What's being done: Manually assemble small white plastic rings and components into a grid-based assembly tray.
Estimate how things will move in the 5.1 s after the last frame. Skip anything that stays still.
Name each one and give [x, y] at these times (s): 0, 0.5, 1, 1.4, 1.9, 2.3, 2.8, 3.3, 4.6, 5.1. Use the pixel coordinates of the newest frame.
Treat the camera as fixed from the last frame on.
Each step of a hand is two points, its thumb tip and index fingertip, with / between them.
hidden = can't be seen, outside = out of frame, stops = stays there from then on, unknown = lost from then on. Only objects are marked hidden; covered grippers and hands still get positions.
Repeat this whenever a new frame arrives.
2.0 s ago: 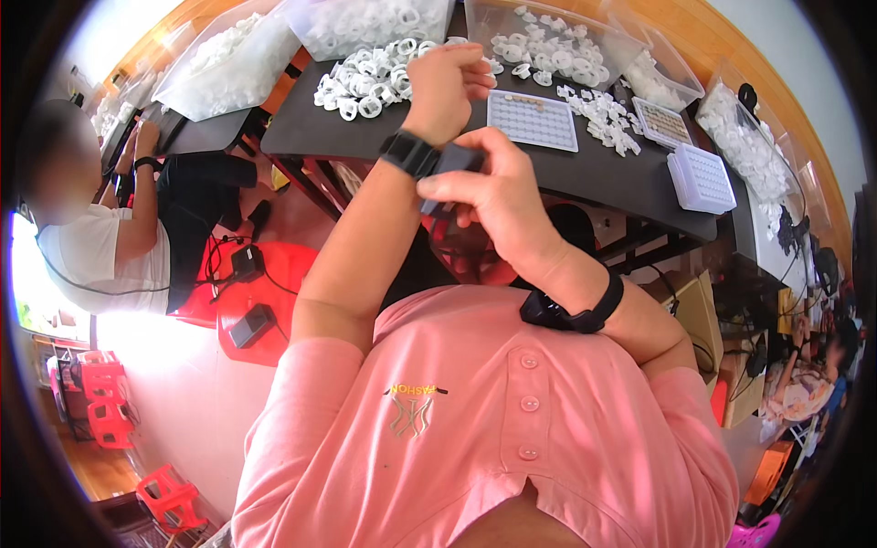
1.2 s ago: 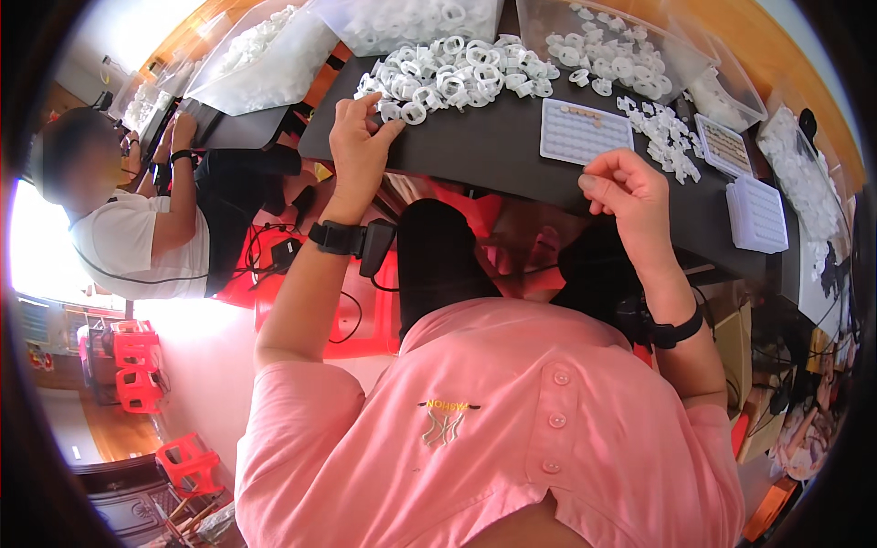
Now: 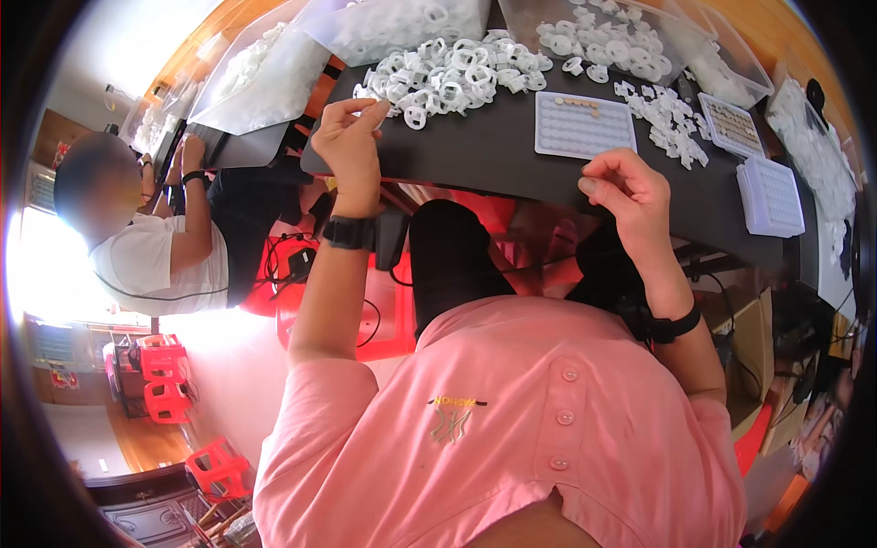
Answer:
white plastic ring: [377, 112] [564, 154] [571, 165] [587, 157] [554, 121] [557, 120] [554, 117] [540, 107] [549, 118] [551, 121]
silver button cell battery: [596, 114] [596, 114] [596, 114] [596, 114] [596, 114] [595, 116] [594, 113] [498, 179] [550, 117] [551, 118]
left hand: [380, 103]/[375, 103] [555, 128]/[575, 133] [573, 144]/[584, 133] [569, 159]/[585, 137] [536, 120]/[553, 112] [544, 115]/[558, 110] [535, 110]/[555, 107] [522, 101]/[539, 97] [533, 110]/[554, 106] [534, 114]/[555, 108]
right hand: [585, 182]/[590, 176] [589, 162]/[594, 144] [583, 162]/[590, 162] [603, 158]/[602, 171] [611, 114]/[617, 112] [605, 122]/[602, 116] [599, 118]/[604, 115] [502, 185]/[510, 182] [566, 122]/[565, 116] [565, 121]/[567, 117]

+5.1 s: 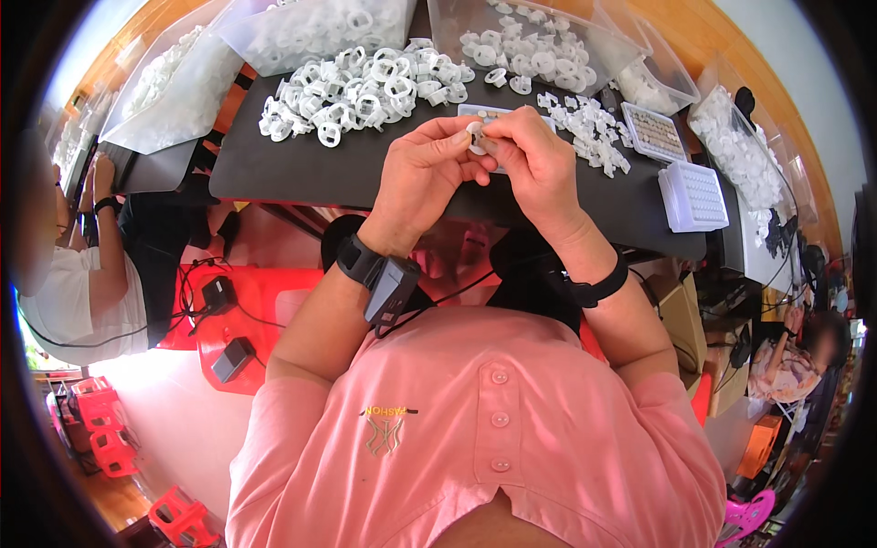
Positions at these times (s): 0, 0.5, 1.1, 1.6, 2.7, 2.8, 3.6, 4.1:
white plastic ring: [477, 138] [476, 136] [481, 142] [488, 148] [481, 142] [480, 142] [464, 126] [464, 124]
silver button cell battery: hidden hidden hidden hidden [504, 126] [500, 129] [424, 200] [423, 201]
left hand: [458, 131]/[479, 123] [459, 130]/[480, 123] [469, 133]/[482, 129] [476, 136]/[491, 135] unknown
right hand: [490, 138]/[493, 133] [494, 135]/[491, 133] [484, 139]/[497, 139] [500, 139]/[509, 138] [519, 133]/[517, 125] [512, 135]/[510, 127] [434, 203]/[436, 198] [436, 210]/[435, 197]

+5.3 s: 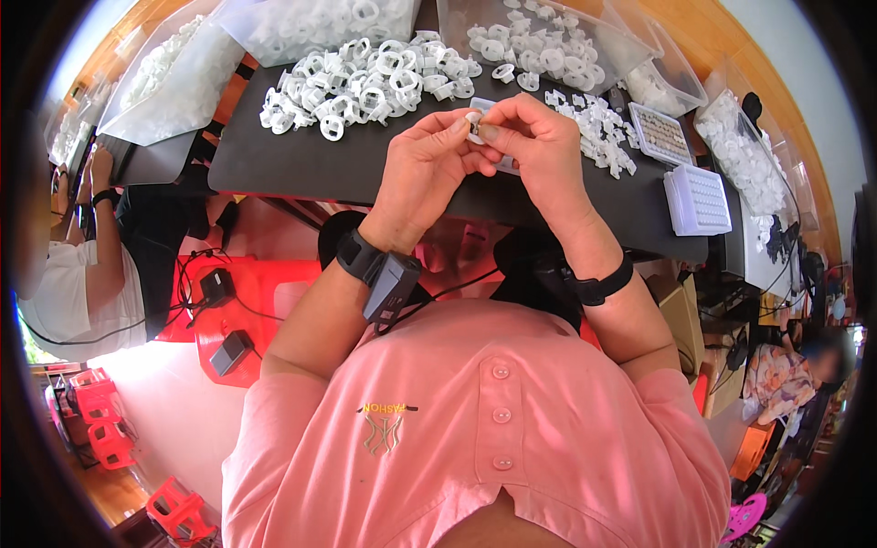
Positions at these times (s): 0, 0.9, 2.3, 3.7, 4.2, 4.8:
small white plastic cover: hidden hidden hidden [611, 170] [623, 189] [622, 192]
left hand: [459, 118]/[479, 117] [459, 122]/[480, 118] [484, 145]/[492, 120] [463, 138]/[481, 120] [463, 141]/[482, 121] unknown
right hand: [483, 129]/[488, 127] [482, 122]/[490, 120] [488, 135]/[496, 133] [615, 190]/[618, 186] [632, 192]/[636, 189] [633, 201]/[636, 195]

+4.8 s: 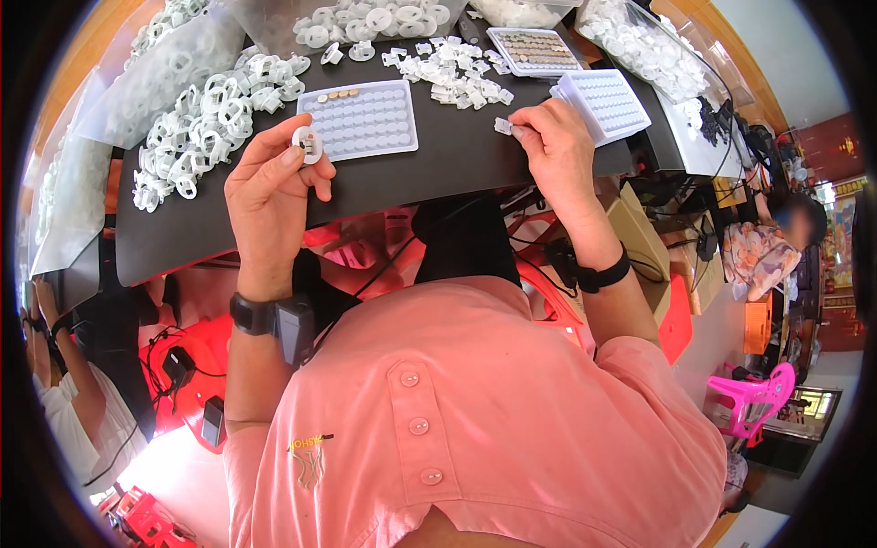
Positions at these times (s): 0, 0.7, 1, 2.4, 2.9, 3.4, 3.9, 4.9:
small white plastic cover: [503, 126] [510, 174] [414, 130] [300, 131] [303, 137] [306, 140] [308, 147] [314, 147]
right hand: [520, 131]/[520, 123] [514, 186]/[518, 170] [426, 134]/[426, 124] [309, 117]/[302, 116] [304, 129]/[297, 124] [315, 128]/[309, 128] [320, 132]/[313, 133] [319, 138]/[318, 138]

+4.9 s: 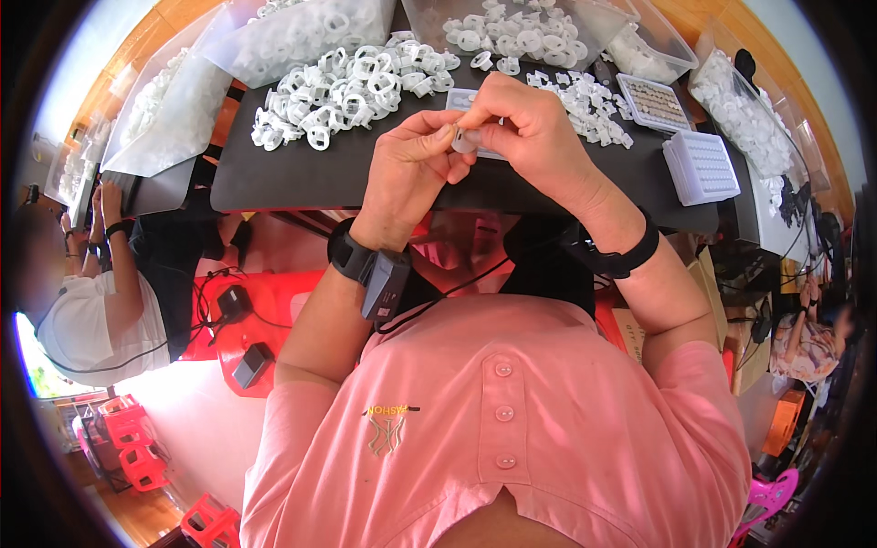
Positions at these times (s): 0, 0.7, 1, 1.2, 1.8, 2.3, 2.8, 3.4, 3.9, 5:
white plastic ring: [463, 138] [466, 136] [461, 135] [500, 14] hidden hidden hidden hidden hidden hidden
white plastic ring: hidden hidden hidden hidden [322, 138] [381, 150] [436, 144] [456, 139] [469, 136] [477, 110]
left hand: [446, 124]/[463, 116] [444, 121]/[463, 118] [441, 121]/[461, 112] [437, 119]/[458, 103] [336, 142]/[311, 129] [399, 151]/[386, 133] [429, 147]/[421, 136] [443, 141]/[437, 136] [451, 138]/[462, 117] [460, 105]/[472, 95]
right hand: [474, 132]/[475, 131] [471, 128]/[468, 110] [460, 137]/[458, 124] [510, 12]/[507, 2] [501, 155]/[498, 148] [446, 142]/[444, 134] [448, 141]/[444, 135] [469, 130]/[469, 123] [485, 132]/[489, 140] [510, 106]/[507, 96]

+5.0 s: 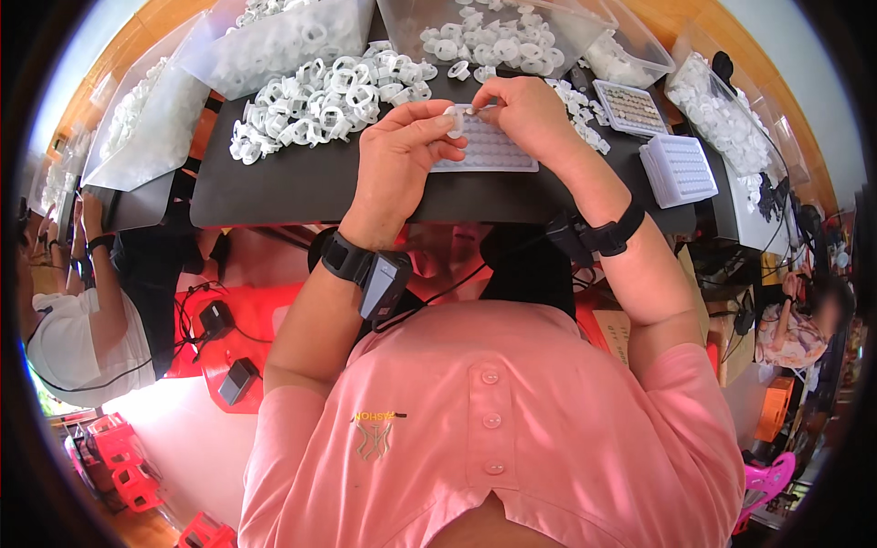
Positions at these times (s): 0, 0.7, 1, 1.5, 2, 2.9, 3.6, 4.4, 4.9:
white plastic ring: [454, 121] [448, 128] [446, 127] [451, 112] [456, 126] [460, 155] [435, 139] stops
silver button cell battery: [476, 111] [481, 121] [484, 121] [419, 181] [429, 201] [459, 154] hidden hidden hidden
silver button cell battery: hidden hidden hidden hidden hidden hidden [471, 124] [471, 126] [446, 139]
left hand: [437, 117]/[449, 106] [430, 119]/[446, 113] [428, 117]/[448, 112] [430, 107]/[447, 100] [435, 119]/[453, 111] [443, 144]/[461, 138] [416, 129]/[434, 122] stops
right hand: [486, 115]/[483, 105] [493, 118]/[491, 116] [494, 120]/[494, 117] [428, 186]/[431, 183] [434, 205]/[439, 188] [472, 159]/[477, 155] [492, 132]/[486, 121] [479, 129]/[481, 125] [454, 140]/[459, 135]

